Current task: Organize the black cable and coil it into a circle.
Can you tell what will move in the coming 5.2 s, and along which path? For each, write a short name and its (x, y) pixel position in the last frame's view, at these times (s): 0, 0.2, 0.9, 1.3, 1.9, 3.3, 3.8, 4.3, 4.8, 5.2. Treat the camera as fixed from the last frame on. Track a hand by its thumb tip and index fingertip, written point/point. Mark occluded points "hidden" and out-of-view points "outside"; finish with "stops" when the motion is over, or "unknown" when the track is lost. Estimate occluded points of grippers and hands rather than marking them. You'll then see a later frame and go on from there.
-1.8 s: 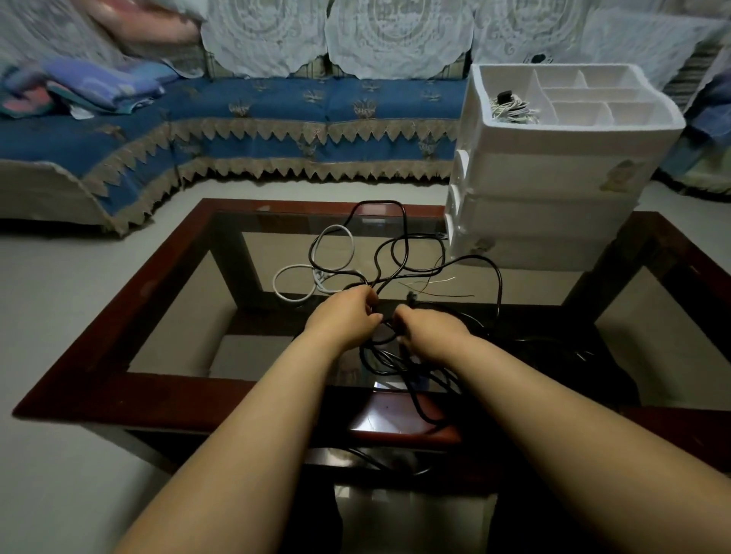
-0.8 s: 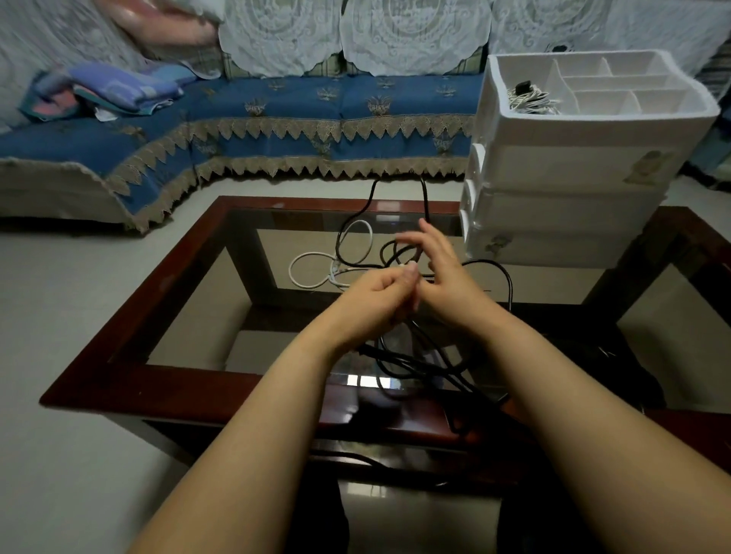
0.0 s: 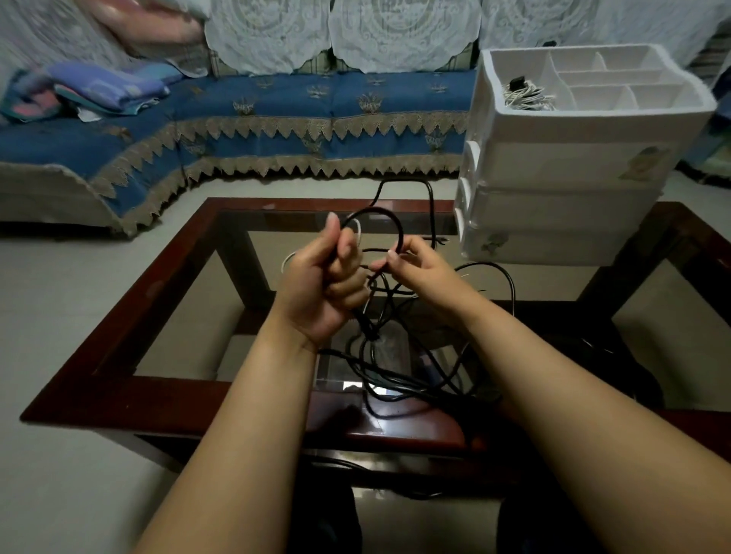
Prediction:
long black cable: (394, 308) (408, 312) (422, 283) (406, 329) (393, 320) (410, 360) (383, 314) (386, 304) (406, 333) (404, 336)
left hand: (335, 216)/(348, 251) (283, 212)/(308, 206) (354, 242)/(365, 250) (373, 262)/(364, 286) (333, 236)/(383, 253) (383, 250)/(372, 271) (364, 235)/(359, 279) (363, 241)/(349, 289) (359, 247)/(376, 279) (379, 238)/(391, 291)
right hand: (384, 254)/(383, 254) (389, 244)/(390, 239) (350, 305)/(343, 293) (381, 297)/(384, 268) (395, 262)/(391, 249) (370, 314)/(375, 283) (368, 332)/(360, 344) (363, 356)/(376, 313) (418, 253)/(409, 287) (384, 275)/(366, 279)

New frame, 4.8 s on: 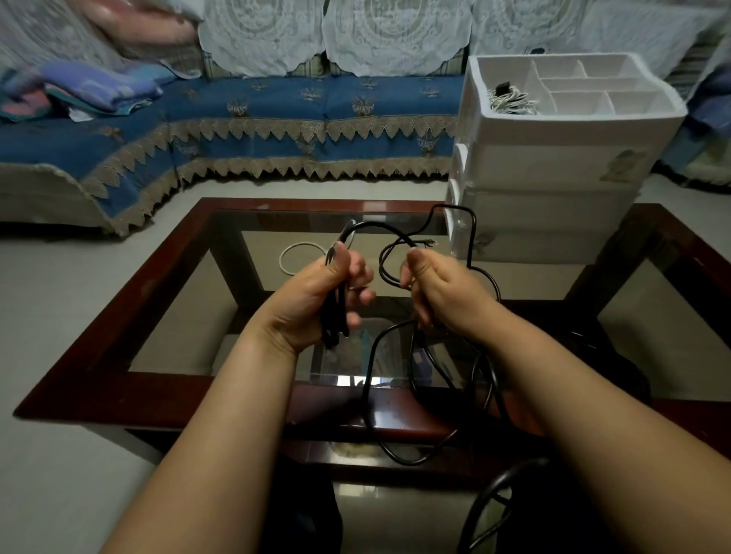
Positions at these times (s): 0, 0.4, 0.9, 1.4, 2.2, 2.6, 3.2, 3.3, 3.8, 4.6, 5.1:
long black cable: (394, 324) (393, 327) (403, 325) (401, 315) (381, 290) (383, 290) (381, 320) (377, 338) (371, 260) (415, 347) (413, 346)
left hand: (349, 242)/(365, 272) (368, 233)/(379, 283) (353, 227)/(363, 269) (285, 239)/(301, 270) (316, 219)/(350, 236) (274, 221)/(304, 230) (376, 240)/(405, 259) (385, 245)/(403, 265) (397, 255)/(393, 292) (402, 262)/(379, 317) (393, 248)/(423, 289)
right hand: (406, 248)/(398, 282) (374, 270)/(357, 274) (389, 249)/(375, 263) (422, 270)/(419, 231) (388, 303)/(390, 303) (385, 306)/(391, 266) (386, 326)/(376, 318) (380, 329)/(375, 327) (371, 337)/(376, 298) (396, 266)/(385, 285) (408, 240)/(409, 256)

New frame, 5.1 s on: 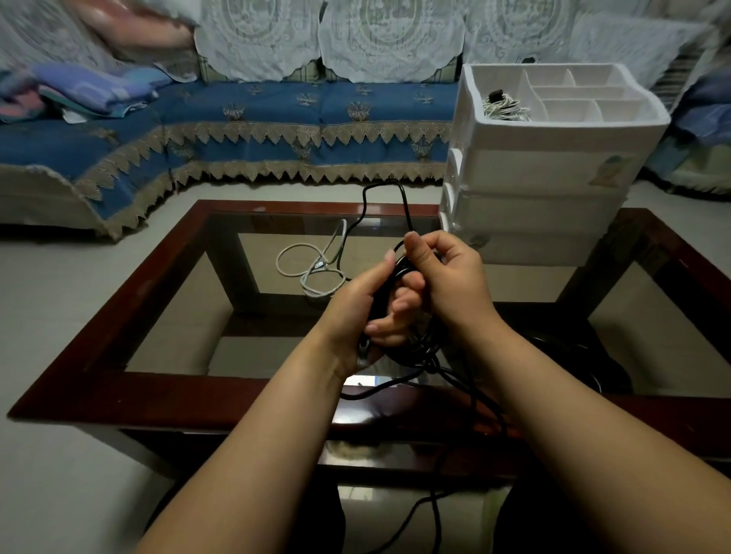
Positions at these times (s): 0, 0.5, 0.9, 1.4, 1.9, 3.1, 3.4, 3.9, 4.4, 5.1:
long black cable: (411, 343) (382, 304) (359, 280) (370, 300) (384, 269) (406, 310) (385, 292) (407, 331) (367, 298) (398, 271)
left hand: (391, 248)/(420, 287) (330, 229)/(368, 239) (285, 222)/(317, 225) (307, 224)/(337, 237) (415, 285)/(405, 292) (401, 261)/(376, 294) (386, 250)/(367, 275) (374, 245)/(424, 271) (358, 242)/(375, 213) (429, 276)/(424, 271)
right hand: (406, 240)/(406, 255) (386, 273)/(368, 295) (399, 291)/(395, 303) (380, 332)/(369, 346) (389, 362)/(390, 373) (425, 249)/(438, 249) (436, 260)/(443, 252) (477, 238)/(462, 241) (387, 339)/(386, 291) (404, 348)/(405, 330)

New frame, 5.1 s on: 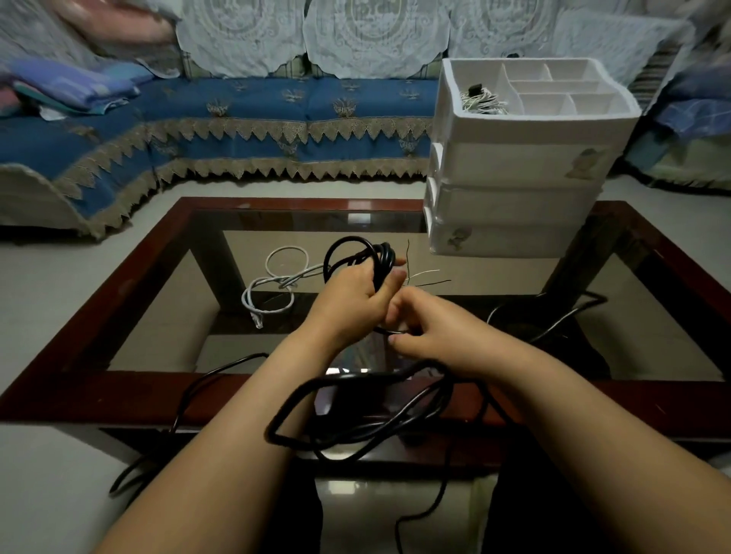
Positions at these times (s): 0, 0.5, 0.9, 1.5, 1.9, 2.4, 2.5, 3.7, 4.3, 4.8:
long black cable: (377, 263) (368, 304) (379, 349) (410, 377) (403, 377) (420, 404) (409, 398) (463, 484) (457, 476) (469, 476)
left hand: (407, 267)/(404, 262) (396, 339)/(388, 330) (404, 388)/(379, 349) (424, 432)/(405, 384) (415, 378)/(395, 372) (450, 441)/(428, 437) (434, 438)/(429, 427) (434, 360)/(456, 421) (423, 354)/(414, 417) (456, 367)/(453, 421)
right hand: (384, 338)/(384, 320) (396, 338)/(394, 319) (407, 403)/(423, 404) (428, 477)/(446, 473) (505, 432)/(477, 408) (491, 439)/(538, 383) (477, 415)/(530, 355) (453, 375)/(445, 386) (458, 423)/(449, 426) (488, 340)/(469, 390)

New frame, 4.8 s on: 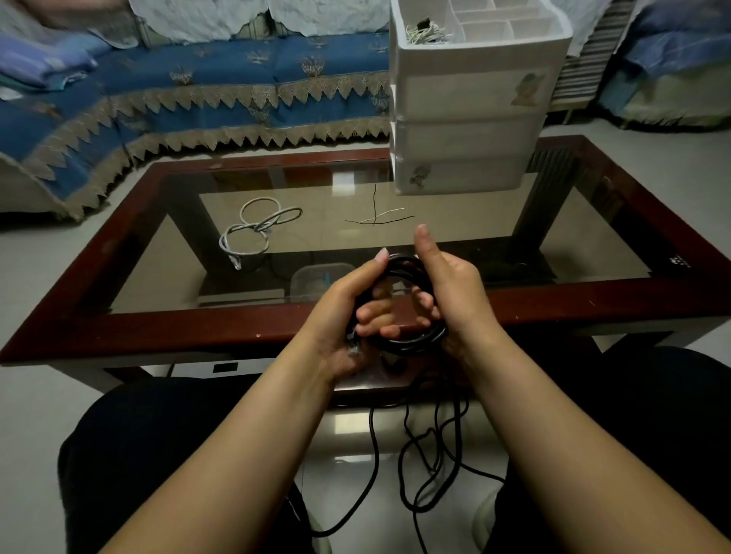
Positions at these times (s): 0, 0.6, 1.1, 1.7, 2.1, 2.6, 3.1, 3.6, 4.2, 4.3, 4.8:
long black cable: (405, 337) (393, 331) (397, 348) (358, 307) (341, 280) (362, 264) (409, 325) (410, 348) (404, 375) (403, 374) (402, 323)
left hand: (391, 252)/(387, 291) (356, 248)/(401, 263) (389, 260)/(428, 269) (335, 244)/(358, 235) (323, 222)/(322, 215) (396, 263)/(384, 252) (411, 279)/(403, 313) (384, 262)/(366, 309) (394, 278)/(374, 331) (388, 274)/(375, 331) (341, 237)/(356, 298)
right hand: (417, 230)/(407, 277) (414, 269)/(378, 279) (410, 252)/(414, 296) (402, 318)/(393, 304) (386, 336)/(379, 325) (374, 331)/(377, 303) (396, 236)/(396, 272) (394, 307)/(389, 312) (396, 282)/(389, 324) (397, 281)/(410, 327) (421, 277)/(379, 307)

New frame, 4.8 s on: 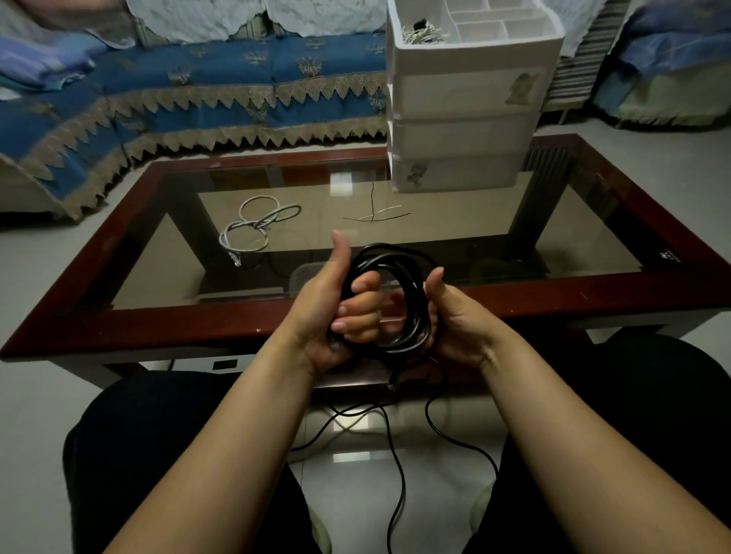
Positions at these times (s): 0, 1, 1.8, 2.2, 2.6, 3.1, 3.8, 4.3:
long black cable: (400, 314) (302, 255) (405, 327) (397, 314) (397, 333) (338, 279) (294, 249) (390, 340)
left hand: (340, 230)/(355, 288) (255, 215)/(292, 241) (355, 248)/(384, 312) (341, 239)/(350, 293) (375, 247)/(371, 303) (286, 244)/(291, 272) (233, 214)/(273, 242) (361, 245)/(381, 314)
right hand: (417, 269)/(377, 300) (355, 346)/(350, 333) (380, 274)/(392, 272) (415, 259)/(371, 312) (405, 248)/(392, 291) (399, 298)/(394, 308) (376, 327)/(384, 326) (364, 299)/(366, 304)

